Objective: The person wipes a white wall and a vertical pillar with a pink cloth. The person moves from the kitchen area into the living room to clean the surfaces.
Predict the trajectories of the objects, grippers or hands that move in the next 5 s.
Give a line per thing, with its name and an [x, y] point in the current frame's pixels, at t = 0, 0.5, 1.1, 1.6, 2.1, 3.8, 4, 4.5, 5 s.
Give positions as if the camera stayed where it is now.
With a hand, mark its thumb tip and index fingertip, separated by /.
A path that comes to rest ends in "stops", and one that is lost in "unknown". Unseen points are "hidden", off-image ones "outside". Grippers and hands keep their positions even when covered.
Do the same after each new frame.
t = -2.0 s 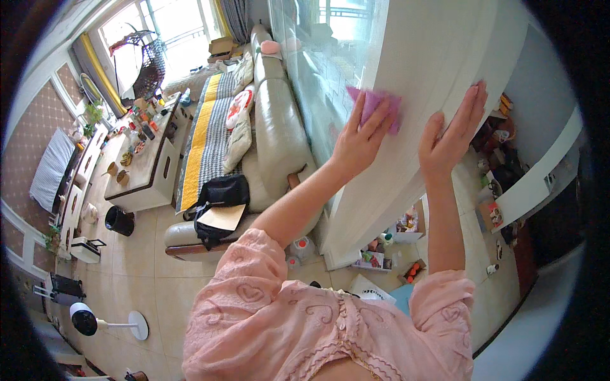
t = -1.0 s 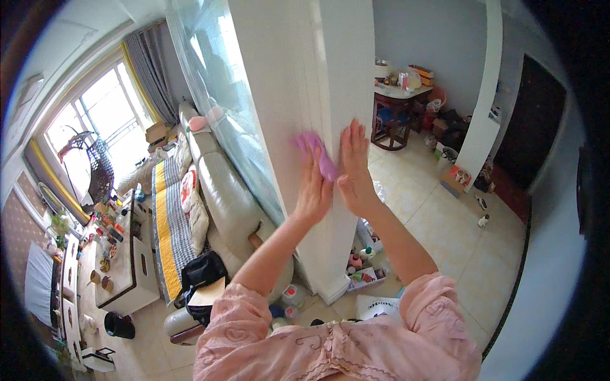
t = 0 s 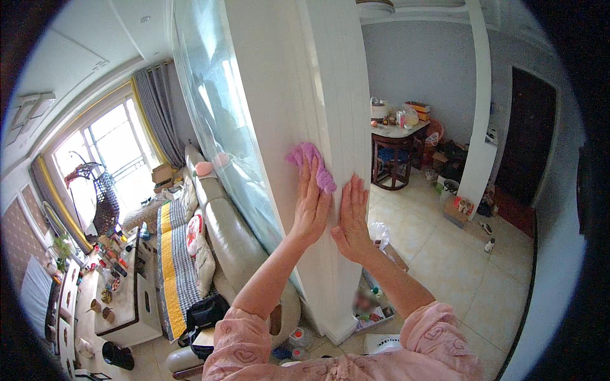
pink cleaning cloth: [311, 165] [305, 100] [298, 173] [316, 149] [341, 94] [321, 9] [331, 63] [333, 117] [332, 141]
left hand: [325, 186]/[312, 154] [320, 131]/[307, 91] [271, 177]/[297, 157] [326, 177]/[300, 139] [287, 142]/[284, 108] [305, 122]/[305, 100] [300, 122]/[300, 100] [296, 122]/[297, 98] [285, 126]/[286, 99]
right hand: [332, 225]/[348, 184] [328, 228]/[345, 185] [358, 215]/[358, 179] [330, 229]/[324, 195] [315, 122]/[344, 84] [313, 40]/[311, 0] [320, 99]/[321, 59] [323, 151]/[329, 109] [317, 170]/[322, 130]

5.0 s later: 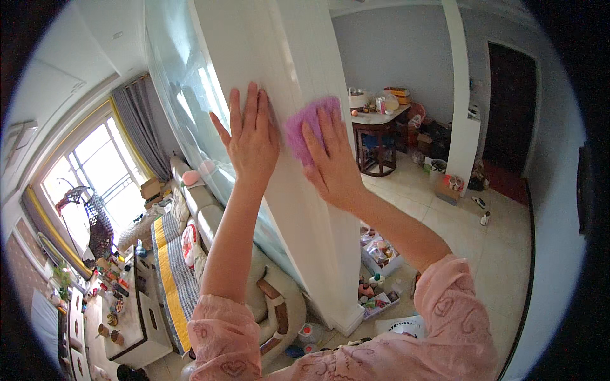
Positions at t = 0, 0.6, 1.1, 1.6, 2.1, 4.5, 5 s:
pink cleaning cloth: [313, 128] [317, 63] [302, 37] [321, 156] [325, 168] [341, 161] [361, 212]
left hand: [264, 121]/[262, 93] [315, 73]/[301, 39] [300, 72]/[291, 39] [288, 71]/[282, 38] [284, 63]/[283, 30] unknown
right hand: [302, 159]/[302, 118] [315, 94]/[319, 58] [302, 37]/[305, 3] [315, 177]/[315, 147] [316, 200]/[320, 165] [338, 172]/[338, 147] [360, 204]/[350, 202]

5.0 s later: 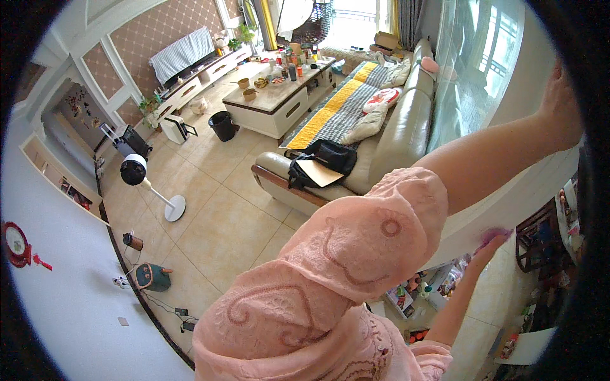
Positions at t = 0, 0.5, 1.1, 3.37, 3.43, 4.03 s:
pink cleaning cloth: [495, 237] [504, 204] [530, 199] [537, 183] [524, 184] [565, 100]
right hand: [502, 232]/[499, 222] [482, 204]/[509, 192] [494, 200]/[523, 186] [532, 176]/[548, 151] [511, 189]/[532, 171] [545, 124]/[562, 107]

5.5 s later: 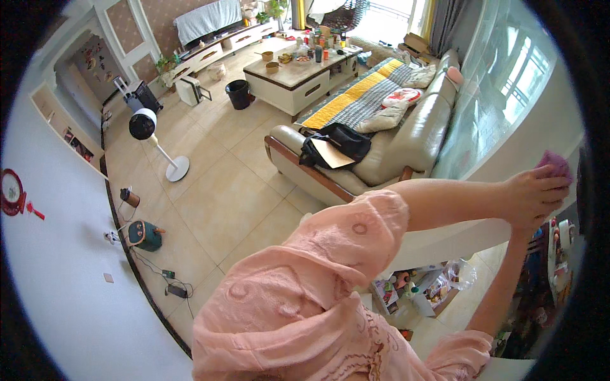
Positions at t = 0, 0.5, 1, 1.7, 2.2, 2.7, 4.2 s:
pink cleaning cloth: [555, 169] [541, 176] [527, 182] hidden [566, 115] [527, 179] [563, 124]

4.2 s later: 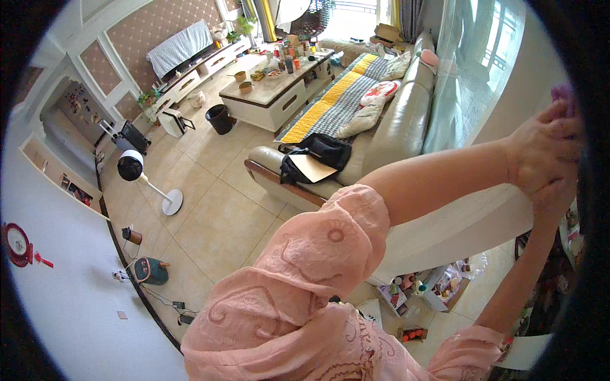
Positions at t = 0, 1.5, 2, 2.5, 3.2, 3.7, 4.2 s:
pink cleaning cloth: [563, 100] hidden [553, 124] [466, 209] [550, 169] [471, 229] [523, 192]

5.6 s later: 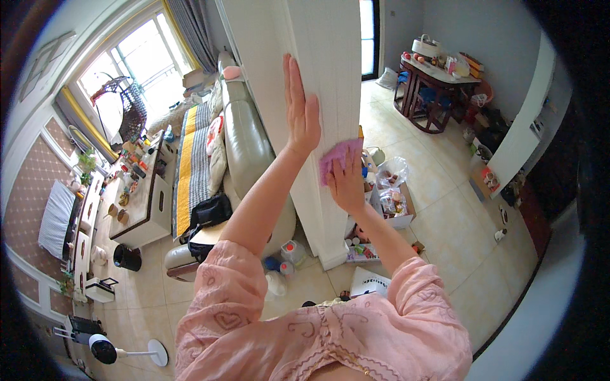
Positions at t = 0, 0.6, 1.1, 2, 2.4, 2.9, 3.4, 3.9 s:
pink cleaning cloth: [341, 159] [334, 17] [345, 68] [348, 55] [330, 25] [339, 98] [334, 182] [318, 192]
left hand: [310, 95]/[290, 62] [307, 95]/[288, 64] [306, 95]/[282, 64] [310, 92]/[290, 62] [311, 97]/[293, 66] [311, 99]/[294, 61] [287, 125]/[299, 110] [298, 177]/[289, 151]
right hand: [327, 172]/[333, 152] [327, 34]/[335, 1] [335, 81]/[352, 54] [331, 81]/[347, 44] [307, 68]/[317, 24] [318, 132]/[314, 105] [338, 187]/[333, 164] [340, 170]/[315, 163]

